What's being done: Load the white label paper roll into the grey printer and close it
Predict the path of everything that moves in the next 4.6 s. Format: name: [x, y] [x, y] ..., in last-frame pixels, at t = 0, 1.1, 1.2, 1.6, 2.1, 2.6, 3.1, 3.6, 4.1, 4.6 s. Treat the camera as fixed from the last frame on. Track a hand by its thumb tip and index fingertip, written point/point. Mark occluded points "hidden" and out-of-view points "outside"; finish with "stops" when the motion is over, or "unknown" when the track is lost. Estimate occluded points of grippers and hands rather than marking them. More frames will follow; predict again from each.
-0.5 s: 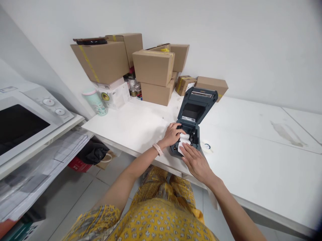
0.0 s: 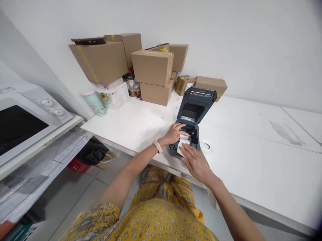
grey label printer with hinged lid: [189, 125] [189, 125] [189, 125] [189, 129] [187, 136] stops
left hand: [177, 134]/[189, 136] [177, 159]/[186, 156] [179, 164]/[186, 158] [184, 157]/[187, 161] [181, 162]/[185, 162] [178, 156]/[185, 145] [177, 151]/[185, 145] [180, 157]/[184, 167] [185, 157]/[180, 166] [183, 156]/[180, 164]
right hand: [183, 158]/[179, 147] [228, 100]/[224, 94] [226, 88]/[218, 86] [221, 113]/[211, 107] [200, 150]/[195, 140] [187, 163]/[193, 144] [192, 155]/[194, 143] [200, 158]/[193, 143] [193, 154]/[191, 144] [186, 147]/[186, 140]

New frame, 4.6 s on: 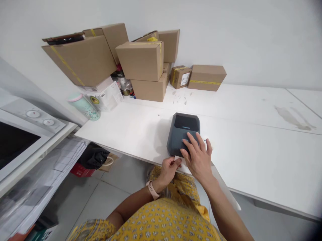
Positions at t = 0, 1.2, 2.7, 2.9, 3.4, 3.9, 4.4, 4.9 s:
grey label printer with hinged lid: [184, 135] [186, 122] stops
small white paper roll: [182, 136] [182, 136] [214, 130] [210, 129] stops
large white label paper roll: [206, 144] [206, 144] [206, 144] [206, 144] [207, 145] [190, 129] [184, 132] [182, 132]
left hand: [181, 158]/[180, 166] [177, 132]/[172, 122] [171, 132]/[172, 123] stops
right hand: [183, 149]/[183, 140] [205, 86]/[207, 78] [209, 128]/[214, 126] [210, 132]/[215, 128] [200, 155]/[201, 140] [191, 139]/[185, 125] [186, 140]/[183, 130] [183, 139]/[182, 131]

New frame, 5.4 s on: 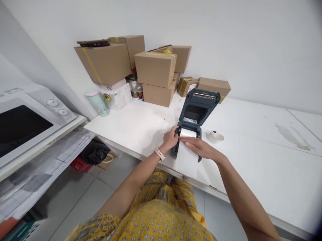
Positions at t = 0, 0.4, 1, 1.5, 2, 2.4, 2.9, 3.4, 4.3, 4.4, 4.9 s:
grey label printer with hinged lid: [191, 126] [191, 126] [191, 126] [191, 126] [191, 126] [191, 126] [191, 126] [192, 127] [191, 139] stops
left hand: [176, 135]/[179, 127] [176, 135]/[179, 128] [176, 134]/[179, 128] [177, 135]/[178, 128] [180, 135]/[178, 126] [181, 132]/[180, 127] [183, 131]/[180, 122] [216, 89]/[210, 91] [187, 144]/[184, 137] [187, 147]/[185, 140] [186, 148]/[188, 140]
right hand: [187, 143]/[179, 141] [184, 152]/[178, 145] [179, 159]/[179, 146] [178, 159]/[179, 146] [178, 160]/[179, 146] [178, 160]/[179, 146] [178, 160]/[179, 146] [179, 166]/[180, 152] [203, 147]/[206, 141] [197, 142]/[196, 137] [194, 145]/[194, 140]

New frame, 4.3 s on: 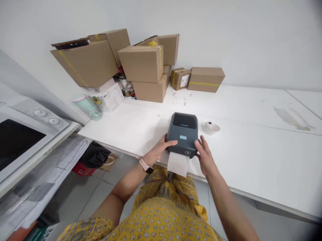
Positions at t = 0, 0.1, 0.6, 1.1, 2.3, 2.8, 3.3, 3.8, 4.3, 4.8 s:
grey label printer with hinged lid: [183, 135] [183, 135] [183, 132] [182, 134] [182, 134] [182, 135] [183, 134] [183, 123] stops
left hand: [178, 141]/[176, 133] [178, 143]/[178, 136] [178, 145]/[181, 136] [176, 166]/[176, 164] [165, 148]/[162, 139] [168, 149]/[165, 139] [168, 148]/[166, 137] [167, 128]/[167, 123] [172, 133]/[171, 129] [171, 134]/[171, 133]
right hand: [195, 142]/[200, 134] [189, 138]/[190, 132] [187, 141]/[187, 135] [191, 147]/[186, 139] [182, 147]/[180, 140] [195, 151]/[200, 140] [196, 152]/[201, 139] [204, 96]/[210, 86] [185, 117]/[183, 111] [180, 137]/[174, 122]

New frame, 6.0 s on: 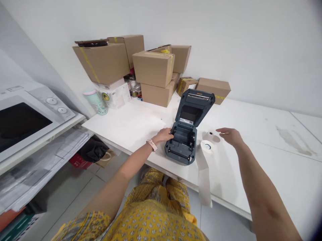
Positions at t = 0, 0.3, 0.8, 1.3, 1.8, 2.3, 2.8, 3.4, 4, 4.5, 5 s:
small white paper roll: [211, 136] [207, 134] [207, 133] [195, 141] [180, 141] [179, 141] [179, 143] [177, 146] [177, 145] [176, 142] [176, 139]
left hand: [172, 137]/[172, 136] [172, 137]/[173, 135] [172, 137]/[173, 136] [172, 137]/[173, 135] [172, 137]/[173, 135] [174, 137]/[171, 129] [173, 136]/[175, 136] [173, 136]/[175, 136] [172, 136]/[175, 137] [179, 143]/[176, 136] [179, 145]/[176, 136]
right hand: [219, 133]/[217, 132] [209, 137]/[208, 133] [204, 132]/[205, 132] [205, 142]/[199, 136] [182, 142]/[178, 142] [180, 140]/[178, 140] [180, 140]/[178, 143] [178, 145]/[178, 145] [175, 147]/[178, 144] [177, 145]/[178, 143] [177, 149]/[178, 144]

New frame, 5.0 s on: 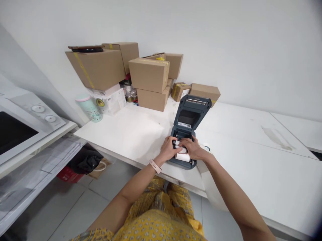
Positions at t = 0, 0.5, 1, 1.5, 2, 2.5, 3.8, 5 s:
grey label printer with hinged lid: [185, 131] [185, 131] [185, 131] [185, 131] [185, 131] [185, 131] [183, 144] [184, 144]
left hand: [180, 150]/[177, 141] [180, 149]/[177, 140] [181, 150]/[177, 140] [179, 151]/[178, 140] [180, 152]/[178, 140] [182, 155]/[178, 140] [176, 148]/[168, 138] [181, 166]/[181, 174]
right hand: [179, 154]/[178, 148] [180, 158]/[178, 147] [180, 159]/[178, 146] [187, 147]/[181, 143] [183, 157]/[180, 144] [186, 164]/[181, 153] [192, 157]/[194, 147] [194, 156]/[189, 148]

